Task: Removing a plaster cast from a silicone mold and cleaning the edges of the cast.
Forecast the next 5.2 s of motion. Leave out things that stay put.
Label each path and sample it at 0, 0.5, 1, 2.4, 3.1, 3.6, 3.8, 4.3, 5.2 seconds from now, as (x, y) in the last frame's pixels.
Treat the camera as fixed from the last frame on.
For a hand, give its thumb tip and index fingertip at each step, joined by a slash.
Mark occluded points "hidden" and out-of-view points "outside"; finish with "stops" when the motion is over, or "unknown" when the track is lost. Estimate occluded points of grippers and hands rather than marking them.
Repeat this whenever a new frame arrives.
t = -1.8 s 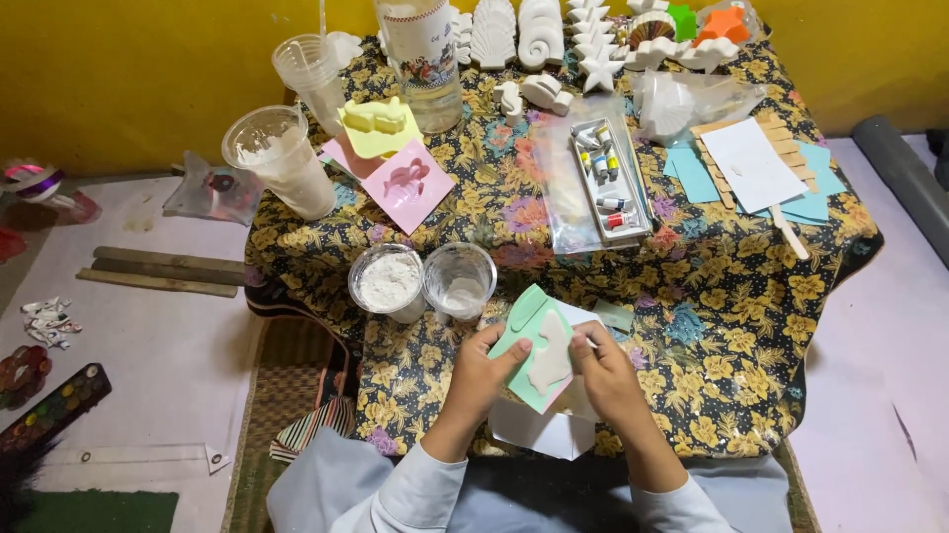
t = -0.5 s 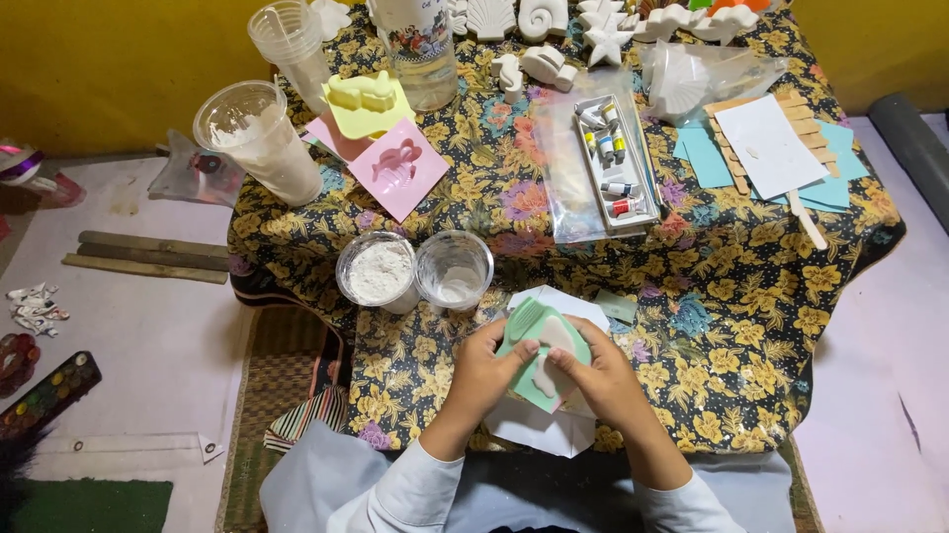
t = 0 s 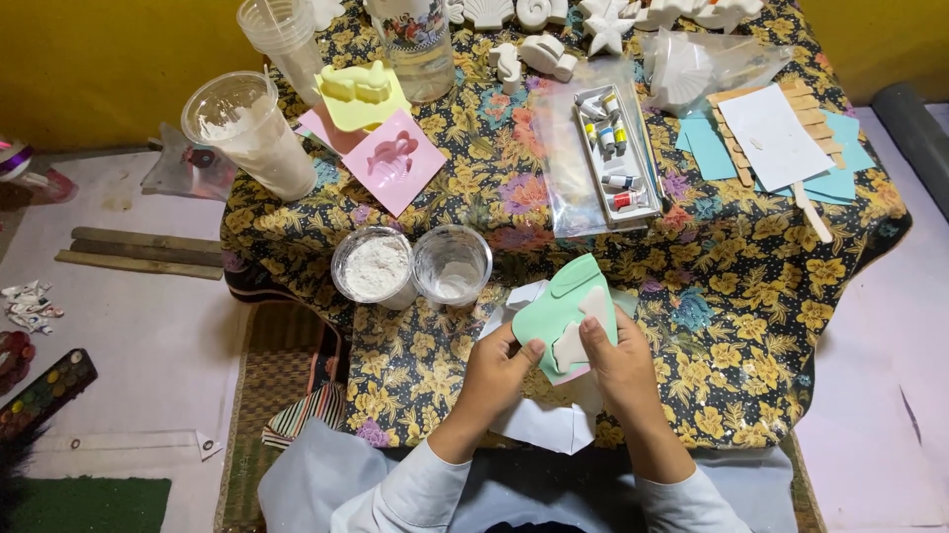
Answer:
green silicone mold: (565, 317) (589, 308) (567, 315) (561, 349) (563, 349) (554, 358) (556, 360) (562, 361) (567, 372)
white plaster dolphin cast: (583, 329) (597, 326) (554, 335) (538, 341) (541, 338) (538, 342) (544, 340) (551, 346) (548, 358)
left hand: (545, 340)/(545, 337) (550, 337)/(553, 335) (502, 309)/(514, 313) (563, 341)/(541, 304) (561, 343)/(548, 313) (564, 358)/(552, 318) (572, 361)/(558, 314) (571, 372)/(564, 325) (561, 380)/(561, 340)
right hand: (587, 319)/(576, 305) (613, 313)/(616, 293) (605, 311)/(592, 301) (574, 331)/(570, 338) (580, 322)/(574, 338) (584, 324)/(571, 325) (585, 324)/(579, 337) (594, 319)/(587, 335) (594, 324)/(592, 339)

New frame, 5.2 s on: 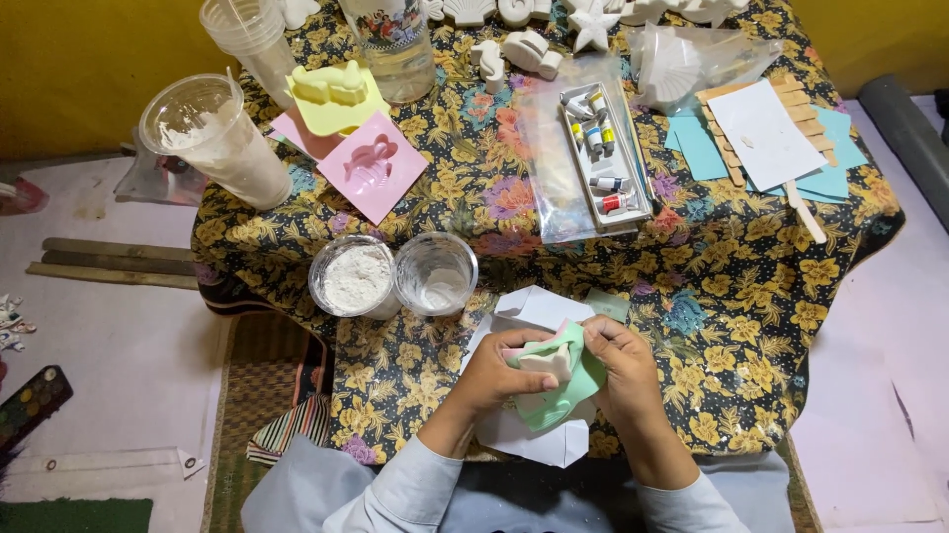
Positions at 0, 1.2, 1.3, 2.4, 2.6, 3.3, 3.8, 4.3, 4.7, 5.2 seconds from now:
green silicone mold: (562, 378) (551, 362) (544, 353) (559, 349) (559, 349) (557, 328) (554, 323) (557, 326) stops
white plaster dolphin cast: (543, 363) (528, 348) (512, 336) (532, 355) (531, 354) (526, 336) (523, 329) (527, 340) (531, 348) (535, 354)
left hand: (556, 386)/(555, 344) (537, 363)/(534, 323) (524, 350)/(518, 313) (528, 365)/(537, 329) (522, 360)/(532, 328) (545, 360)/(533, 333) (546, 358)/(530, 327) (544, 361)/(533, 328) (544, 369)/(537, 332) (536, 374)/(538, 343)
right hand: (589, 327)/(587, 342) (583, 332)/(559, 340) (571, 338)/(553, 343) (589, 322)/(572, 326) (583, 323)/(566, 323) (572, 333)/(593, 289) (573, 337)/(601, 283) (586, 334)/(614, 301) (591, 333)/(606, 307) (597, 329)/(607, 306)

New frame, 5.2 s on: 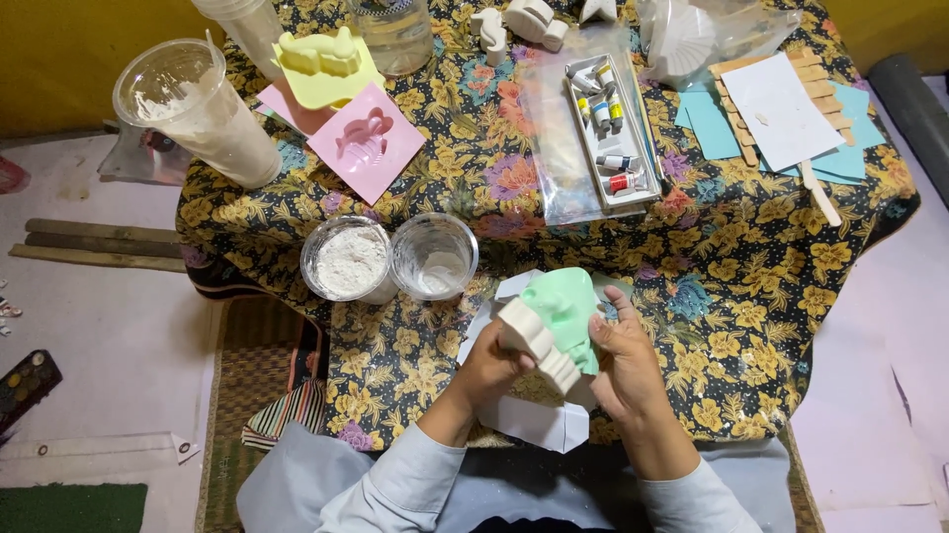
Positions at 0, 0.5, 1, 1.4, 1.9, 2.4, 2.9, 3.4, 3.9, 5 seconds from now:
green silicone mold: (565, 312) (589, 306) (585, 315) (620, 306) (696, 323) (597, 358) (571, 352) (582, 346) (576, 365) (576, 332)
white plaster dolphin cast: (537, 343) (546, 328) (531, 333) (526, 327) (528, 355) (518, 399) (515, 385) (520, 388) (506, 376) (499, 371)
left hand: (538, 364)/(539, 332) (549, 341)/(544, 295) (535, 326)/(545, 301) (536, 330)/(540, 285) (549, 356)/(541, 318) (545, 402)/(540, 367) (544, 406)/(548, 359) (550, 429)/(548, 365) (530, 407)/(535, 358) (514, 395)/(534, 360)
right hand: (599, 317)/(610, 294) (619, 317)/(637, 282) (608, 333)/(668, 284) (666, 312)/(694, 277) (734, 318)/(741, 262) (621, 354)/(607, 329) (588, 337)/(594, 332) (587, 337)/(596, 324) (561, 346)/(596, 319) (568, 357)/(618, 284)

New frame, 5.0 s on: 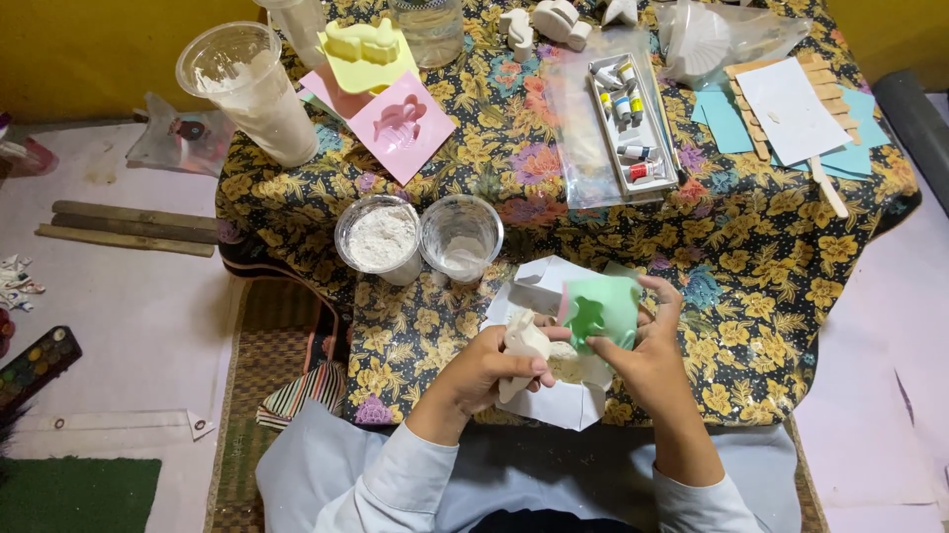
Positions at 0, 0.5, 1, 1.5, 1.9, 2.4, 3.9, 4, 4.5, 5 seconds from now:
green silicone mold: (601, 312) (614, 322) (606, 316) (593, 301) (602, 300) (554, 128) (474, 90) stops
white plaster dolphin cast: (525, 349) (521, 349) (522, 346) (517, 339) (516, 332) (521, 326) (514, 322) (510, 321) (514, 321) (527, 317)
left hand: (541, 370)/(557, 341) (531, 362)/(551, 323) (532, 362)/(549, 321) (532, 356)/(549, 317) (535, 360)/(550, 311) (537, 328)/(546, 298) (526, 316)/(532, 292) (521, 313)/(525, 290) (514, 311)/(519, 296) (528, 328)/(532, 294)
right hand: (591, 339)/(639, 271) (602, 330)/(636, 262) (605, 326)/(631, 268) (599, 329)/(624, 274) (606, 318)/(619, 289) (569, 133)/(577, 123) (588, 339)/(596, 333) (595, 331)/(594, 330) (590, 312)/(593, 353) (602, 310)/(581, 322)

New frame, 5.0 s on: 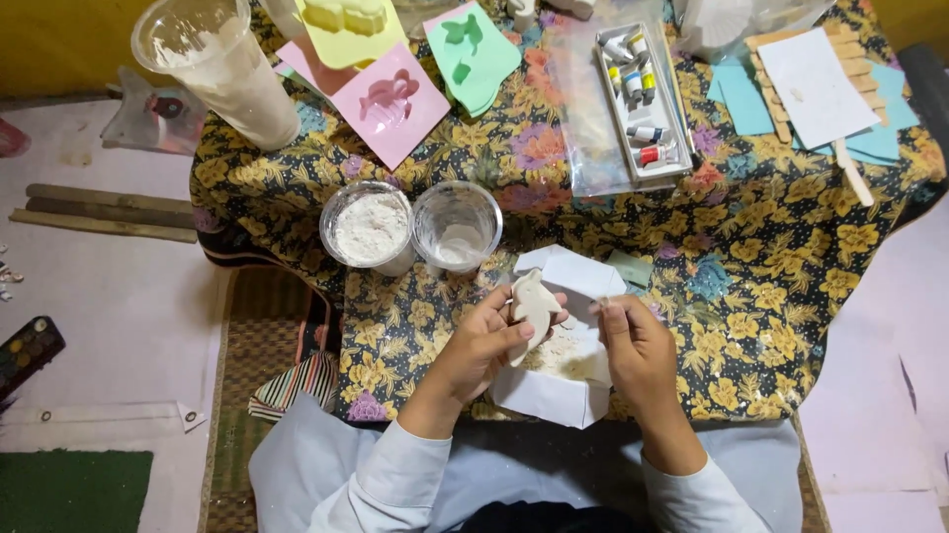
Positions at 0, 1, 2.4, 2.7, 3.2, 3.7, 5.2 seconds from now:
small thin scraping stick: (598, 306) (615, 324) (609, 321) (605, 323) stops
left hand: (532, 325)/(536, 285) (553, 327)/(545, 294) (554, 323)/(541, 289) (554, 321)/(542, 289) (541, 315)/(530, 284) (536, 312)/(528, 283) (520, 304)/(515, 278)
right hand: (613, 302)/(589, 314) (573, 319)/(569, 322) (580, 311)/(565, 310) (578, 316)/(566, 314) (578, 313)/(563, 313) stops

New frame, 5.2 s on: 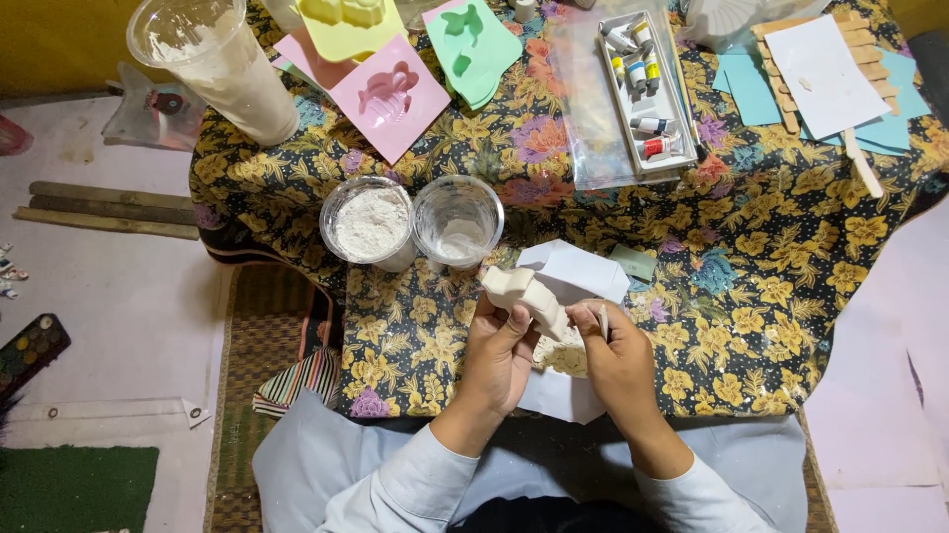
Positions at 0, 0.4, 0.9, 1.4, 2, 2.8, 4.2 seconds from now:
white plaster dolphin cast: (525, 299) (531, 301) (546, 308) (557, 313) (566, 318) (563, 312) (551, 334)
small thin scraping stick: (603, 321) (601, 323) (616, 323) (635, 316) (621, 316) (615, 302) (619, 319)
left hand: (521, 303)/(517, 277) (525, 308)/(521, 281) (548, 319)/(541, 288) (564, 329)/(552, 284) (570, 345)/(560, 290) (565, 336)/(561, 286) (563, 363)/(548, 298)
right hand: (578, 306)/(565, 309) (579, 313)/(566, 312) (587, 311)/(574, 313) (612, 301)/(595, 294) (592, 308)/(578, 316) (584, 299)/(572, 303) (586, 320)/(571, 305)

